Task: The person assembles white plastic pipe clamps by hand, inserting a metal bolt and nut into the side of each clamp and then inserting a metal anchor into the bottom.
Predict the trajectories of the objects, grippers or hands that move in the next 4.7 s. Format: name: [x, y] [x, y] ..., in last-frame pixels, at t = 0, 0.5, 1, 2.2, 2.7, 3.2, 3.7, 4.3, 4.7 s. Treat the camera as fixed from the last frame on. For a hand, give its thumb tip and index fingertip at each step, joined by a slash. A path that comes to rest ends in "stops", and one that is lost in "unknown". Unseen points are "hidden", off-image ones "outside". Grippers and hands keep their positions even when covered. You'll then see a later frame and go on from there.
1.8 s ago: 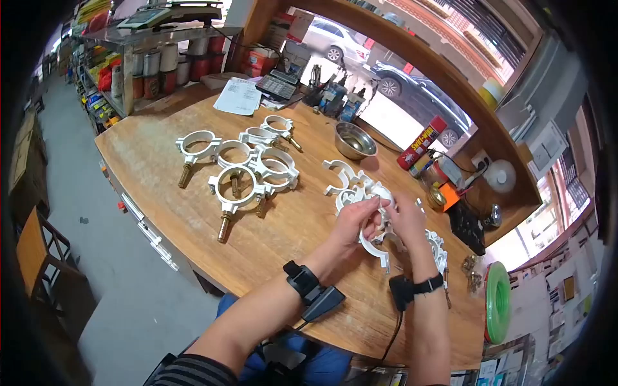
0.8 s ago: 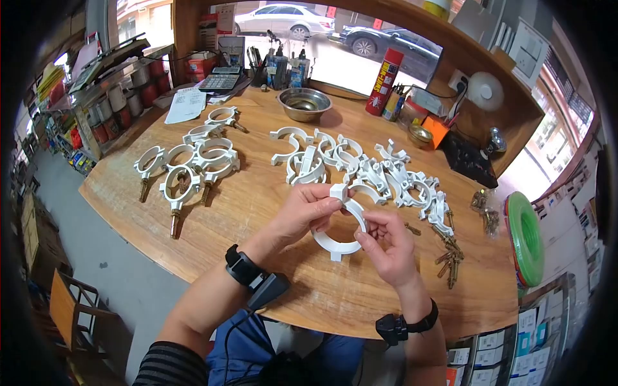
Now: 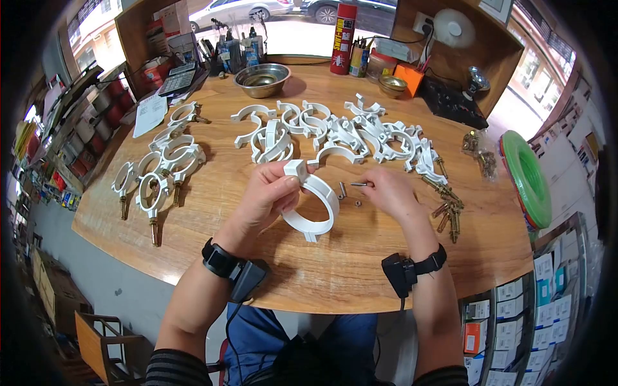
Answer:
white plastic pipe clamp: [310, 204] [317, 207] [317, 210] [321, 199] [319, 203] [314, 194] [293, 177] [293, 175] [290, 183]
small silver bolt: [359, 183] [339, 170] [326, 179] [312, 163] hidden hidden hidden hidden hidden
left hand: [297, 175]/[311, 173] [311, 183]/[321, 181] [310, 188]/[322, 188] [312, 173]/[317, 182] [307, 162]/[326, 170] [295, 160]/[316, 170] [260, 151]/[276, 154] [259, 155]/[275, 154] [267, 147]/[276, 154]
right hand: [365, 186]/[366, 181] [350, 177]/[353, 168] [340, 187]/[345, 181] [324, 193]/[323, 167] [329, 185]/[323, 167] [330, 177]/[326, 166] [307, 219]/[315, 172] [319, 205]/[322, 178] [308, 216]/[314, 203]

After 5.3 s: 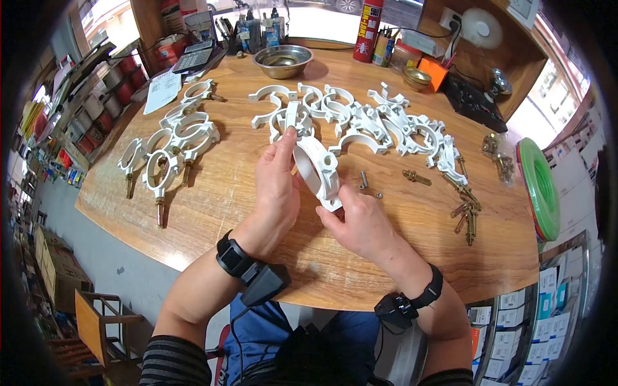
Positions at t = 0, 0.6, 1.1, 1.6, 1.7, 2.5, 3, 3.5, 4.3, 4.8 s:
white plastic pipe clamp: [316, 172] [325, 193] [328, 199] [334, 215] [334, 215] [330, 212] stops
small silver bolt: hidden hidden [341, 162] [352, 179] [353, 179] [354, 176] [356, 180] stops
small silver nut: [379, 195] [379, 195] [379, 195] [378, 196] [378, 196] [378, 197] [370, 172] [352, 180] stops
left hand: [288, 132]/[304, 136] [320, 145]/[330, 153] [332, 154]/[341, 166] [342, 170]/[354, 180] [343, 170]/[354, 179] [342, 170]/[348, 180] [346, 173]/[351, 184] [346, 175]/[349, 187] stops
right hand: [323, 210]/[332, 186] [388, 176]/[388, 173] [382, 189]/[383, 184] [360, 184]/[358, 172] [361, 183]/[361, 174] [385, 197]/[385, 193] [374, 178]/[375, 171] [359, 188]/[361, 178] stops

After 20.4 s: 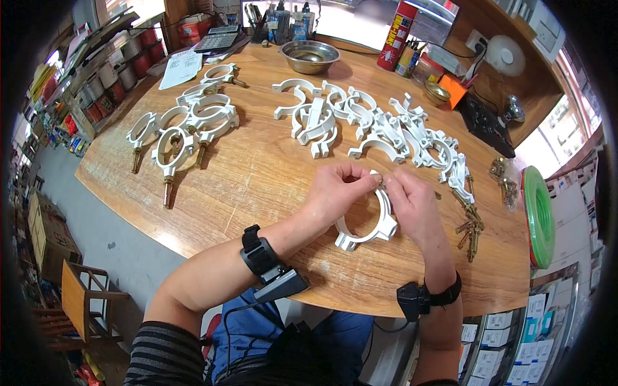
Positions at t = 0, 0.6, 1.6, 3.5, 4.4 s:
white plastic pipe clamp: [364, 211] [364, 212] [365, 212] [387, 242] [382, 343]
left hand: [376, 179]/[373, 183] [376, 179]/[372, 183] [376, 178]/[372, 182] [366, 171]/[379, 178] [346, 345]/[357, 299]

